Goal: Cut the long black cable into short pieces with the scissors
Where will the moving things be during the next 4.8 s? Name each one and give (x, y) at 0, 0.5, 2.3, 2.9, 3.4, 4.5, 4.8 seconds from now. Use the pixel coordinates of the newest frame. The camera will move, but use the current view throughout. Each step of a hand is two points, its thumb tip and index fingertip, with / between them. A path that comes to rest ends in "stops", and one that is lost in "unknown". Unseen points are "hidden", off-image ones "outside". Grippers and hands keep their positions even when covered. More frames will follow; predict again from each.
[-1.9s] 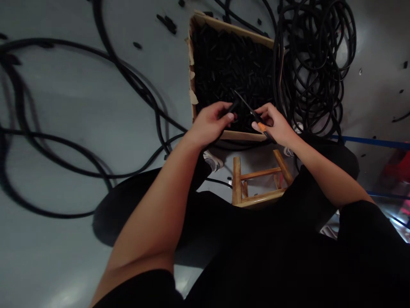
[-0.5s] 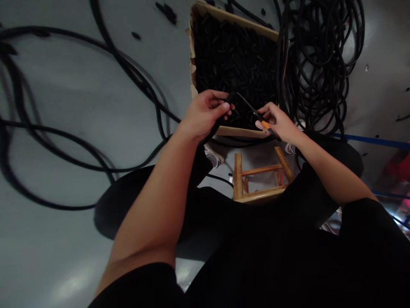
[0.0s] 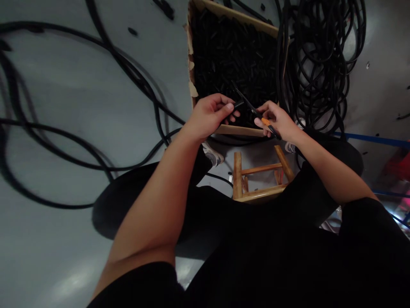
left hand: (238, 104)/(232, 106) (238, 111)/(232, 112) (244, 111)/(234, 108) (246, 110)/(236, 112) (234, 101)/(224, 99) (247, 112)/(239, 110) (247, 111)/(240, 112)
right hand: (248, 122)/(258, 114) (252, 127)/(261, 117) (249, 124)/(259, 117) (252, 130)/(259, 117) (255, 132)/(259, 119) (249, 125)/(262, 121) (249, 125)/(261, 118)

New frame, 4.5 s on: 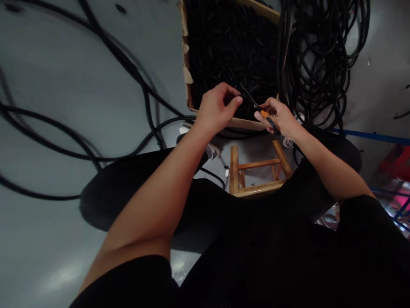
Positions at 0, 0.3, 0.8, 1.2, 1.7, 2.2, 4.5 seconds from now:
orange and black scissors: (259, 109) (259, 108) (261, 109) (255, 118) (257, 109) (258, 110) (259, 115)
long black cable: (228, 99) (230, 100) (225, 107) (224, 108) (228, 99) (230, 104) (227, 113)
left hand: (245, 100)/(237, 98) (245, 99)/(238, 100) (242, 96)/(235, 103) (239, 87)/(230, 92) (247, 101)/(236, 98) (246, 98)/(241, 103) (245, 100)/(240, 114)
right hand: (247, 114)/(261, 111) (248, 114)/(260, 109) (251, 117)/(262, 109) (249, 127)/(254, 114) (245, 113)/(257, 109) (247, 118)/(257, 110) (249, 127)/(257, 113)

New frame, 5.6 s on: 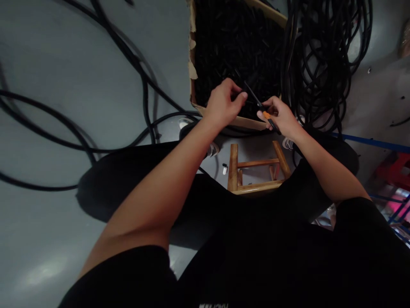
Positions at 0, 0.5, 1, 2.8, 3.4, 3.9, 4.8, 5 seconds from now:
long black cable: (234, 97) (234, 109) (240, 101) (241, 101) (224, 86) (228, 94) (236, 107) (226, 95)
left hand: (251, 98)/(241, 97) (250, 98)/(242, 106) (253, 105)/(247, 101) (253, 99)/(246, 99) (241, 82)/(228, 81) unknown

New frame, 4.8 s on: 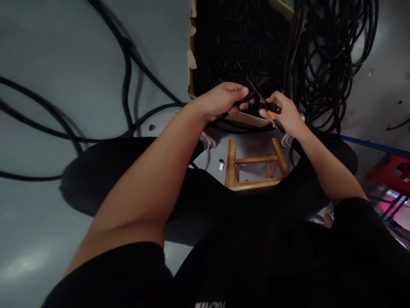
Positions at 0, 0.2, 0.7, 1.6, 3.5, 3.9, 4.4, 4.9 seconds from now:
orange and black scissors: (266, 107) (267, 107) (263, 108) (267, 108) (268, 109) (268, 110) (260, 114) (263, 107)
long black cable: (237, 102) (227, 88) (232, 93) (235, 104) (236, 96) (234, 100) (235, 100) (239, 90)
left hand: (250, 90)/(249, 101) (241, 80)/(238, 83) (245, 85)/(241, 81) (251, 93)/(249, 101) (256, 84)/(248, 101) (256, 89)/(249, 105) (253, 86)/(242, 81) (251, 91)/(245, 87)

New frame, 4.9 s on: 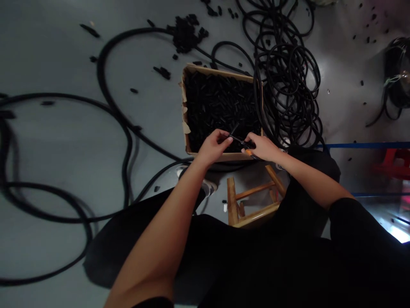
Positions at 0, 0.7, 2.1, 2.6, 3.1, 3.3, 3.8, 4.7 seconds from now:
orange and black scissors: (245, 146) (244, 146) hidden (249, 147) (237, 149) (251, 144) (247, 148) (246, 145)
long black cable: (223, 141) (226, 145) hidden hidden hidden (232, 140) (222, 148) (219, 136)

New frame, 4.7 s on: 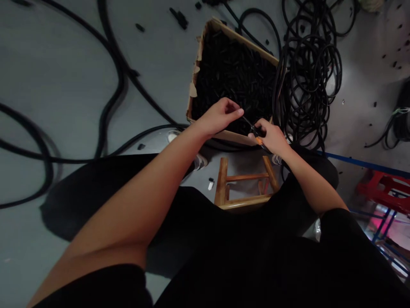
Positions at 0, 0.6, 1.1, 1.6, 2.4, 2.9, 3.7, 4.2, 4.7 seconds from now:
orange and black scissors: (255, 132) (259, 131) hidden hidden (264, 130) stops
long black cable: (231, 114) (236, 120) (242, 119) (244, 121) (243, 120) (234, 110) (237, 113) (237, 119) (234, 121)
left hand: (245, 115)/(238, 111) (246, 119)/(244, 123) (247, 120)/(248, 117) (250, 122)/(250, 120) (249, 119)/(250, 122) (245, 114)/(241, 114) (248, 119)/(247, 114) (245, 110)/(242, 117) (246, 111)/(246, 122)

